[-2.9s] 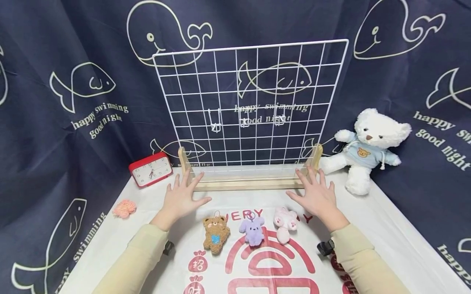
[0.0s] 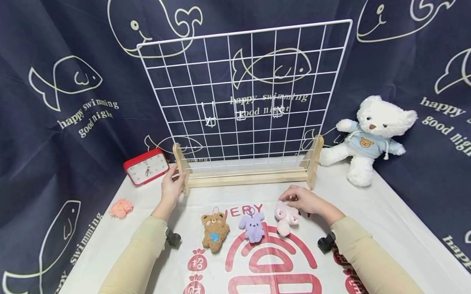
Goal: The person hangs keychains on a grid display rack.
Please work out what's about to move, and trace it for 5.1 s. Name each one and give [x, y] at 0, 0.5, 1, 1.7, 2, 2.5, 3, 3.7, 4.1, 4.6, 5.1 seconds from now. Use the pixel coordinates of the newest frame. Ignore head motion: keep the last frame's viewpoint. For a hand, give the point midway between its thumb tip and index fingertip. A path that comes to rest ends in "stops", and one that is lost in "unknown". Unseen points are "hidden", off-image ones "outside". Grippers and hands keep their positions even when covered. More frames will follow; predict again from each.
pink plush keychain: [286, 217] [286, 217] [285, 219] [285, 220] [285, 220] [285, 216] [285, 211] [280, 191] [285, 188] [286, 177] [286, 167]
right hand: [288, 203] [287, 205] [292, 207] [293, 206] [292, 205] [292, 194] [291, 190] [291, 177] [293, 170] [295, 159] [296, 148]

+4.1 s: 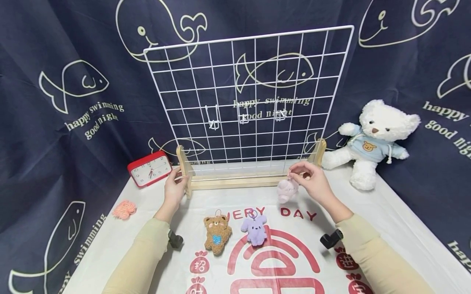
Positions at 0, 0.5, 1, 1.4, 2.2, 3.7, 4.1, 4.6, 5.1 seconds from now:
pink plush keychain: [287, 190] [288, 180] [289, 170] [288, 162] [283, 142] [281, 139] stops
right hand: [295, 172] [297, 162] [299, 151] [298, 142] [295, 120] [297, 116] [300, 124] [294, 143] [270, 177]

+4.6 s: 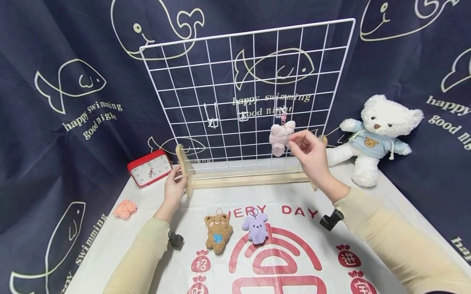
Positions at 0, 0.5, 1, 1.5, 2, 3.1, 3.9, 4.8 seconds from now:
purple bunny keychain: [256, 229] [256, 229] [256, 229] [256, 229] [255, 229] [255, 229] [254, 225] [246, 208]
right hand: [295, 141] [270, 175] [258, 204] [258, 210] [258, 211] [262, 208] [260, 201] [255, 190]

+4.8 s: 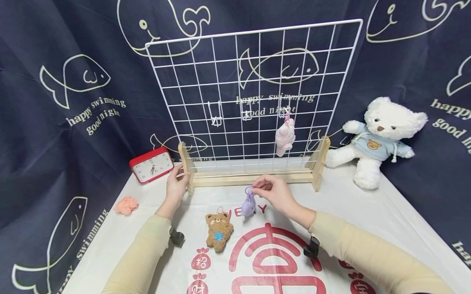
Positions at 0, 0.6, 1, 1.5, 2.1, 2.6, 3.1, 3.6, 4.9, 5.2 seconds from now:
purple bunny keychain: [249, 207] [249, 195] [250, 187] [250, 172] [249, 162] [247, 152] [247, 145] [246, 144] stops
right hand: [257, 189] [257, 179] [258, 170] [258, 152] [259, 138] [258, 127] [257, 118] [256, 118] [257, 118] [254, 123]

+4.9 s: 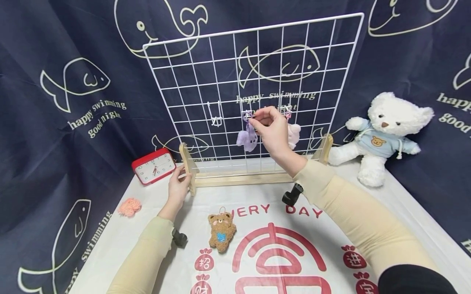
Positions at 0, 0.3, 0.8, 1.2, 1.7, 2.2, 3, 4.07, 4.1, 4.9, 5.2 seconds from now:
right hand: [257, 117] [254, 122] [244, 147] [240, 169] [232, 189] [228, 199] [224, 207] stops

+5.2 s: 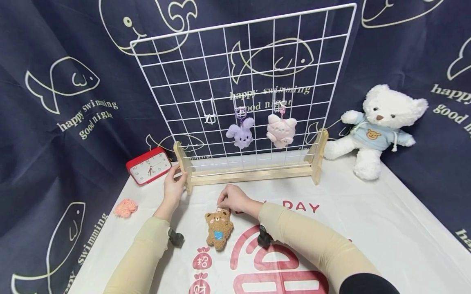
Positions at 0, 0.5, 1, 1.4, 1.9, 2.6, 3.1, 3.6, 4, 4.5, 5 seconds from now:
brown bear keychain: [219, 229] [219, 230] [219, 230] [219, 230] [219, 230] [221, 219] [220, 214] [220, 208] [220, 201] [220, 189] [219, 178]
right hand: [222, 207] [222, 205] [220, 203] [219, 201] [219, 197] [219, 188] [218, 183] [217, 179] [217, 176] [218, 169] [217, 156]

